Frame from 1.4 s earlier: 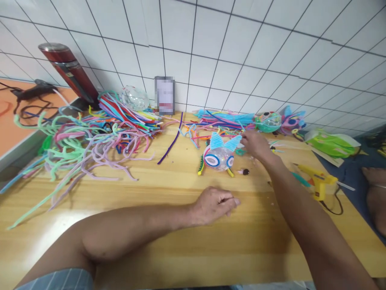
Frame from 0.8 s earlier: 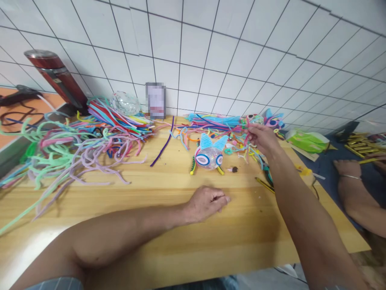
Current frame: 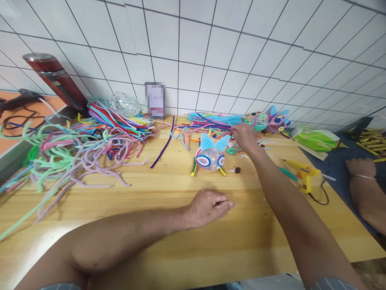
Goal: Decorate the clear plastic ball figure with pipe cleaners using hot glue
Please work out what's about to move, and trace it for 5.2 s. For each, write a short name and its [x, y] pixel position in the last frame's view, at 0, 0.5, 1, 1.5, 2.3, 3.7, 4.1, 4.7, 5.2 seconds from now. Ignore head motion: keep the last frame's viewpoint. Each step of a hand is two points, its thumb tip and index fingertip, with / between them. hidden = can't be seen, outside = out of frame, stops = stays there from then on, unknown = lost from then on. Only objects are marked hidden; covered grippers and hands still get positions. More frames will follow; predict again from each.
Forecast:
orange pipe cleaner: [191, 139] [191, 139] [191, 139] [191, 139] [191, 139] [185, 101] [189, 97] [215, 114] [226, 181]
short pink pipe cleaner: hidden [234, 121] [244, 106] hidden hidden hidden hidden hidden hidden
bent pink pipe cleaner: [257, 134] [256, 145] [254, 155] stops
light blue pipe cleaner: [182, 135] [182, 135] [182, 135] [182, 135] [182, 135] [156, 118] [172, 118] [171, 126] [171, 135]
left hand: [232, 204]/[218, 213] [232, 204]/[218, 212] [234, 204]/[219, 214] [234, 209]/[218, 217] [235, 209]/[218, 214] [190, 125]/[185, 112] [182, 124]/[177, 120] [187, 114]/[195, 126] [203, 175]/[206, 183]
right hand: [234, 131]/[231, 130] [241, 122]/[238, 124] [260, 108]/[256, 109] [231, 125]/[230, 124] [207, 126]/[209, 129] [188, 95]/[190, 98] [199, 85]/[199, 89] [236, 104]/[237, 110] [251, 195]/[248, 197]

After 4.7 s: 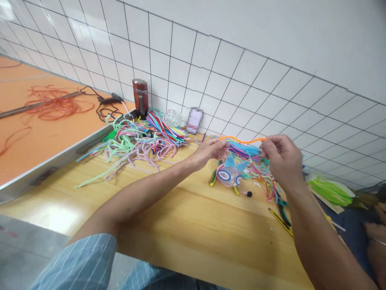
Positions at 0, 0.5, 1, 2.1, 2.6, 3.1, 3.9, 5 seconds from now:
orange pipe cleaner: [242, 142] [244, 201] [244, 212] [246, 221] [239, 212] [231, 209] [221, 210] [224, 212]
left hand: [228, 138]/[228, 147] [233, 180]/[231, 189] [236, 218]/[226, 221] [224, 208]/[224, 211] [226, 201]/[223, 206] stops
right hand: [264, 141]/[263, 144] [265, 208]/[260, 211] [257, 220]/[254, 224] [240, 222]/[234, 216] [236, 213]/[239, 231] [239, 214]/[231, 212] [228, 218]/[224, 224] [231, 218]/[224, 216]

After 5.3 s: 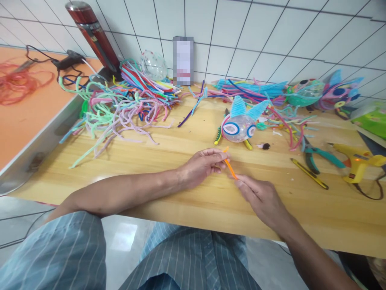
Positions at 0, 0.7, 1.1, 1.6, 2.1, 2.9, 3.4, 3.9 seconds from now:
orange pipe cleaner: [232, 172] [239, 182] [238, 184] [233, 181] [231, 169] [225, 161] [231, 170] [235, 179]
left hand: [231, 155]/[228, 158] [234, 158]/[222, 158] [238, 165]/[222, 172] [230, 151]/[220, 161] [224, 139]/[216, 152] [236, 168]/[232, 176] [231, 152]/[225, 166] [223, 140]/[217, 154]
right hand: [237, 181]/[227, 180] [239, 185]/[230, 189] [235, 180]/[226, 186] [234, 182]/[225, 186] [239, 181]/[233, 192] [233, 173]/[226, 189] [236, 181]/[229, 194] [243, 195]/[233, 208]

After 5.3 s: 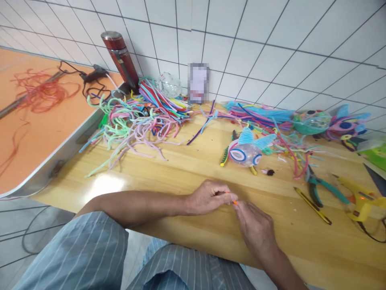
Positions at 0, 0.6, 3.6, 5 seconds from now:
orange pipe cleaner: [236, 204] [239, 213] [289, 231] [313, 238]
left hand: [239, 198]/[229, 205] [243, 206]/[228, 217] [238, 223]/[241, 226] [248, 221]/[229, 222]
right hand: [235, 206]/[233, 212] [244, 215]/[241, 222] [263, 218]/[261, 230] [260, 208]/[253, 224]

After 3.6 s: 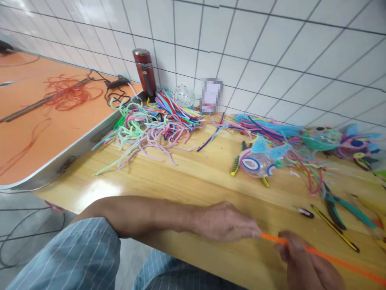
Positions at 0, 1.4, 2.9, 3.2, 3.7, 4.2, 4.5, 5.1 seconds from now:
orange pipe cleaner: [317, 252] [349, 260] hidden [346, 248] [328, 238] [303, 230] [307, 234] outside
left hand: [256, 238]/[257, 243] [269, 235]/[244, 237] [253, 215]/[232, 222] [272, 225]/[250, 236] [266, 229]/[232, 226] [258, 237]/[246, 241] [255, 233]/[251, 240] [269, 233]/[260, 232]
right hand: [283, 235]/[280, 250] [281, 221]/[272, 242] unknown

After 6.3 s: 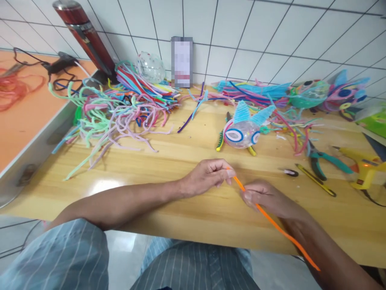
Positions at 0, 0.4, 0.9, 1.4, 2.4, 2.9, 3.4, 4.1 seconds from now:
orange pipe cleaner: [271, 220] [278, 225] [260, 220] [269, 220] [277, 226] [270, 218] [278, 227] [285, 228]
left hand: [236, 167]/[228, 174] [231, 159]/[230, 172] [236, 182]/[233, 183] [235, 183]/[232, 183] [238, 184]/[236, 178] [226, 174]/[224, 179] [234, 186]/[223, 191] [228, 200]/[221, 205]
right hand: [243, 193]/[255, 209] [250, 190]/[254, 208] [245, 184]/[239, 196] [239, 181]/[235, 192] [239, 182]/[238, 193] [241, 189]/[239, 198] [238, 189]/[235, 195] [237, 197]/[245, 209]

